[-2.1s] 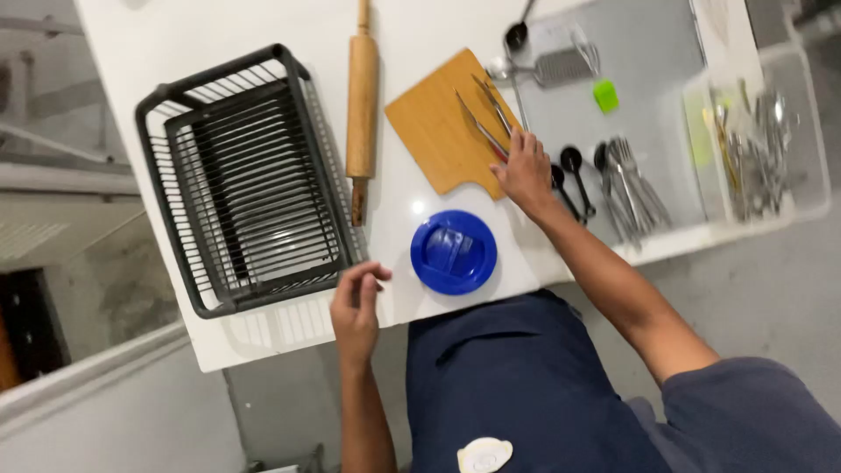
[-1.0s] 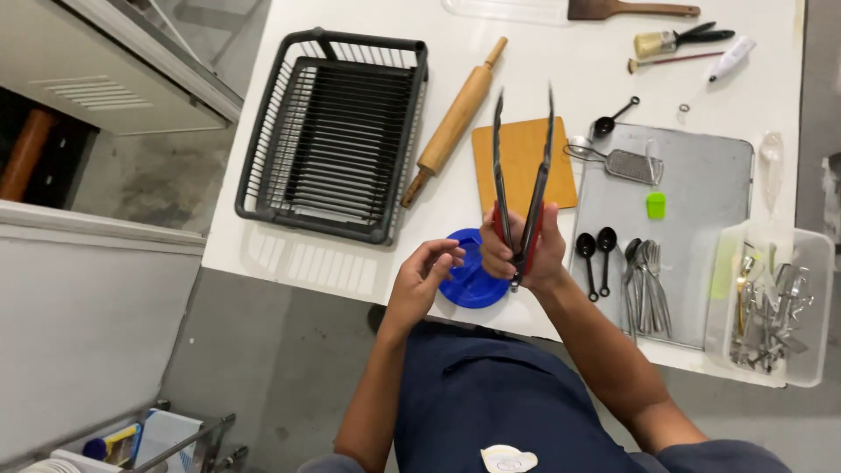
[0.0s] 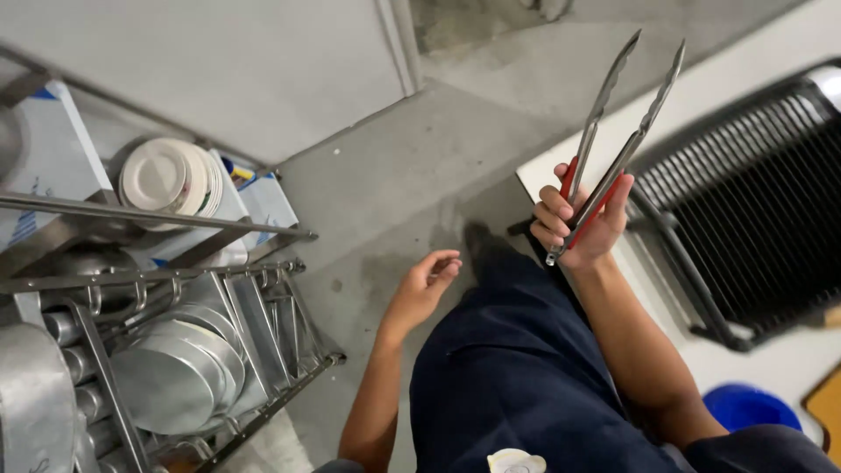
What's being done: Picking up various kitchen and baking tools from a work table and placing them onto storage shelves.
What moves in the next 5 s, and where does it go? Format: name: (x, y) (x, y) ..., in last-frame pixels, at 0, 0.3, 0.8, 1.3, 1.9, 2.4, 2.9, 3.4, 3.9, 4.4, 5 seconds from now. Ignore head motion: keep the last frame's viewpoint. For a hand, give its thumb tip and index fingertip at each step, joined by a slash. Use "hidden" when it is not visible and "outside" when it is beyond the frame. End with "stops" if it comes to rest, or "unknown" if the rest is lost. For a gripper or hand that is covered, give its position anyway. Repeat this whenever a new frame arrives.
metal tongs with red grips: (607, 155) (524, 32) outside outside outside outside outside outside outside outside outside
left hand: (455, 266)/(459, 256) (420, 169)/(425, 165) outside outside outside outside outside outside outside outside outside
right hand: (633, 178)/(559, 166) (547, 54)/(485, 47) outside outside outside outside outside outside outside outside outside

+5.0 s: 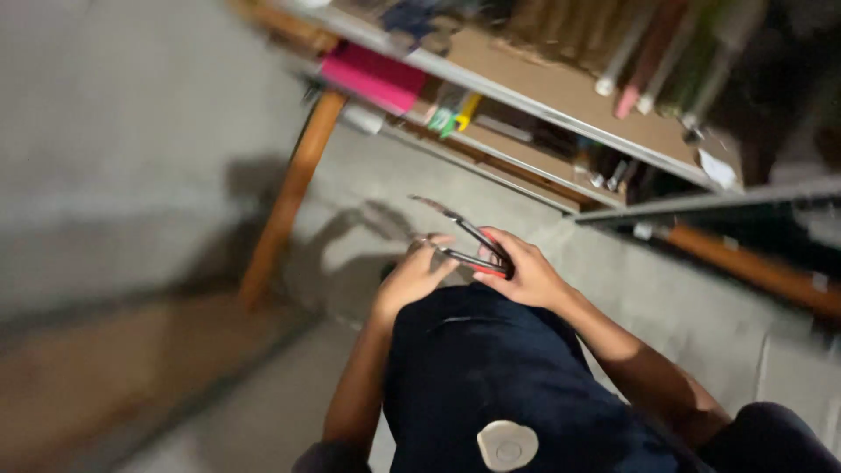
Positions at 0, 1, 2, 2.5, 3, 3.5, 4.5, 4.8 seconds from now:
metal tongs with red grips: (463, 242) (510, 170) (448, 194) (495, 235) (503, 256) (525, 227) (511, 256) (494, 263)
left hand: (455, 263)/(455, 241) (403, 259)/(402, 230) (406, 250)/(406, 237) (456, 266)/(457, 260) (391, 286)/(402, 286) (389, 294)/(396, 288) (411, 294)/(414, 288) (417, 271)/(420, 268)
right hand: (478, 282)/(480, 232) (482, 220)/(523, 183) (443, 240)/(464, 207) (505, 267)/(508, 233) (511, 283)/(512, 251) (529, 259)/(535, 238) (516, 279)/(514, 254) (500, 282)/(505, 262)

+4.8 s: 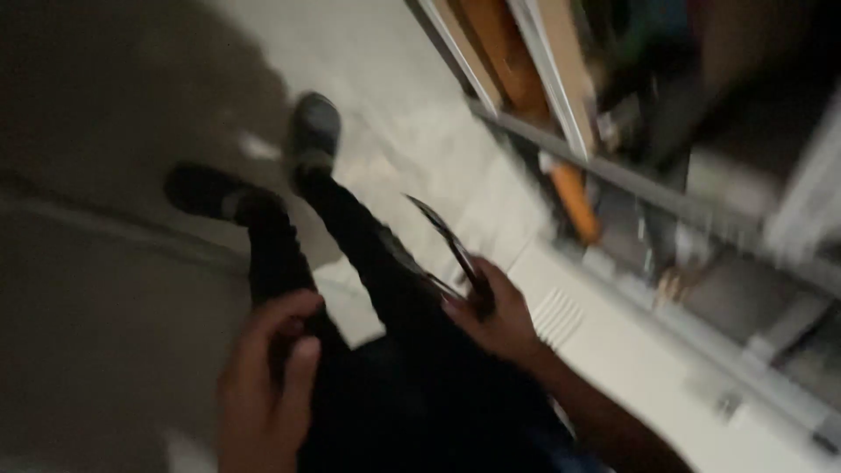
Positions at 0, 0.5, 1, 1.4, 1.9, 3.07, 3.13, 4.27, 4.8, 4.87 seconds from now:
metal tongs with red grips: (440, 259) (528, 374) (594, 397) (573, 397) (521, 366) (496, 370) (500, 374) (611, 348) (692, 439) (675, 444)
left hand: (308, 342)/(304, 307) outside/(568, 431) outside/(604, 442) (613, 445)/(598, 406) (530, 361)/(519, 343) (530, 376)/(519, 365) (534, 376)/(524, 366) (690, 422)/(681, 409) outside/(703, 457) outside/(696, 442)
right hand: (450, 308)/(464, 266) (526, 438)/(560, 386) (580, 447)/(584, 406) (577, 413)/(563, 404) (523, 382)/(516, 379) (495, 383)/(491, 382) (500, 385)/(496, 383) (586, 364)/(610, 352) outside/(693, 445) outside/(680, 443)

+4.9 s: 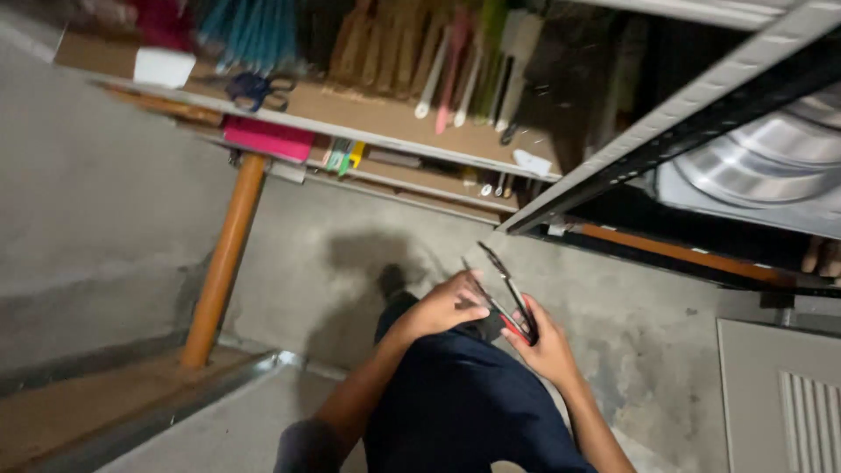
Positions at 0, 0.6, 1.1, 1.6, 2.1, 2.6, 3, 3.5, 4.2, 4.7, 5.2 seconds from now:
metal tongs with red grips: (503, 296) (327, 271) (343, 204) (342, 135) (327, 122) (294, 124) outside outside outside hidden hidden
left hand: (483, 316)/(480, 277) (320, 280)/(324, 251) (333, 209)/(326, 180) (325, 147)/(314, 104) (297, 137)/(295, 97) (242, 128)/(247, 85) outside outside (220, 143)/(231, 116) (501, 299)/(530, 287) (730, 439)/(756, 434)
right hand: (504, 337)/(523, 299) (331, 305)/(347, 268) (351, 229)/(362, 198) (367, 154)/(366, 126) (351, 149)/(349, 112) (334, 151)/(335, 111) outside outside (393, 243)/(409, 217) (564, 429)/(599, 415) outside

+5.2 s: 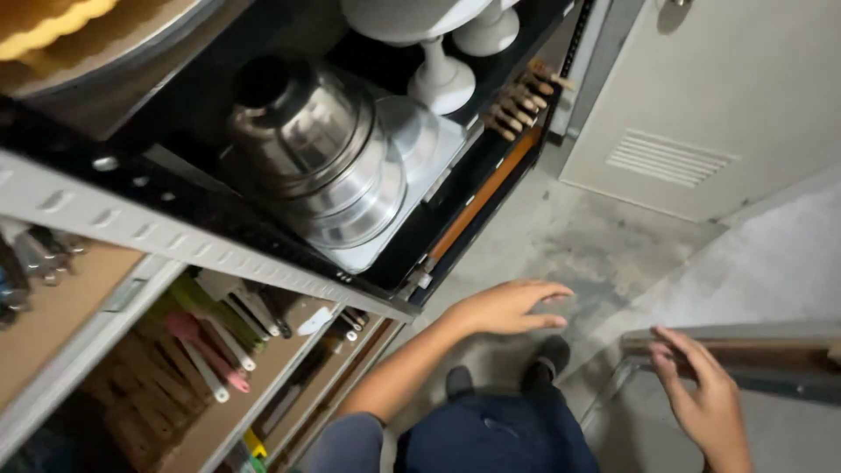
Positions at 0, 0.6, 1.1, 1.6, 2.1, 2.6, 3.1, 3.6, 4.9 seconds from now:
left hand: (558, 318)/(567, 289) (593, 212)/(591, 190) (777, 104)/(781, 101) outside outside outside outside outside outside
right hand: (659, 355)/(661, 329) (677, 203)/(670, 177) outside outside outside outside outside unknown

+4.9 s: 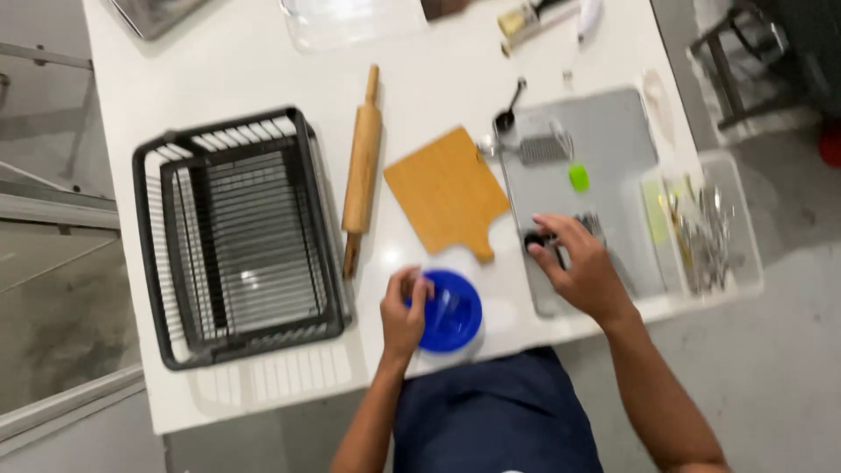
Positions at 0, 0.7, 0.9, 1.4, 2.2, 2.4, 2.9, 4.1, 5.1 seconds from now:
dark wooden spatula: (453, 5) (453, 5) (470, 3) outside (444, 292) (384, 371) outside outside outside
left hand: (421, 282)/(419, 271) (363, 356)/(356, 348) (378, 341)/(368, 337) (378, 284)/(383, 278) (323, 243)/(321, 222) (228, 358)/(231, 310) outside outside outside
right hand: (529, 246)/(533, 216) (490, 5)/outside (488, 10)/(485, 4) (472, 8)/(465, 8) (491, 286)/(464, 285) (444, 339)/(414, 340) outside outside outside

